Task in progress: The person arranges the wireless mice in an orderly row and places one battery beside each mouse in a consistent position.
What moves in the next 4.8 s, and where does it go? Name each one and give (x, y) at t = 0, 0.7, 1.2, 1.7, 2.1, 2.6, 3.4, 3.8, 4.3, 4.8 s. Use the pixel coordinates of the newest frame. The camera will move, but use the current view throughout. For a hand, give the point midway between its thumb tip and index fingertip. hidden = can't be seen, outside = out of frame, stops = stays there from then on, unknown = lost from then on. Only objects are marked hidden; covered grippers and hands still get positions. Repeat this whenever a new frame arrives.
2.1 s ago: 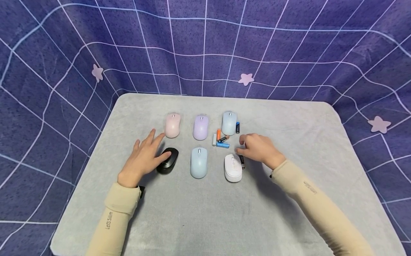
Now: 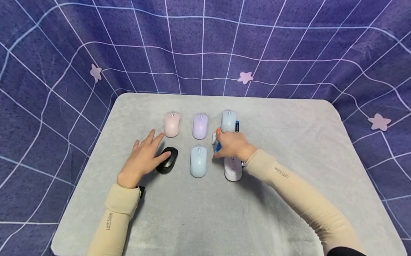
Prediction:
blue battery: (218, 147) (209, 152) stops
black and copper battery: hidden hidden hidden (223, 139) (223, 138) (221, 131) (210, 130) stops
right hand: (213, 151) (205, 156) (216, 138) (221, 143) (219, 144) (217, 135) (206, 133) (205, 132) (218, 125) (241, 135)

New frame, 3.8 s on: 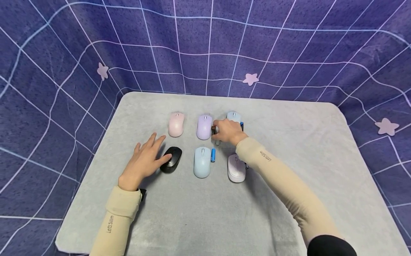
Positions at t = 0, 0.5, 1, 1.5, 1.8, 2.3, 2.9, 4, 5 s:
white battery: (218, 142) (218, 142) (218, 142) (219, 138) (219, 139) (220, 138) (201, 131) (185, 156) hidden
right hand: (209, 132) (223, 126) (247, 136) (268, 148) (269, 153) (268, 158) (271, 162) (272, 166) (276, 167)

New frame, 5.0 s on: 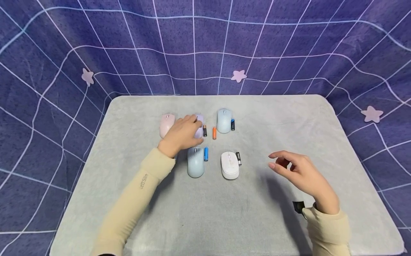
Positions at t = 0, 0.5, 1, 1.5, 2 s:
orange battery: (214, 133) (215, 133) (214, 135) (182, 124) (178, 129)
left hand: (196, 135) (210, 137) (206, 137) (177, 126) (172, 131)

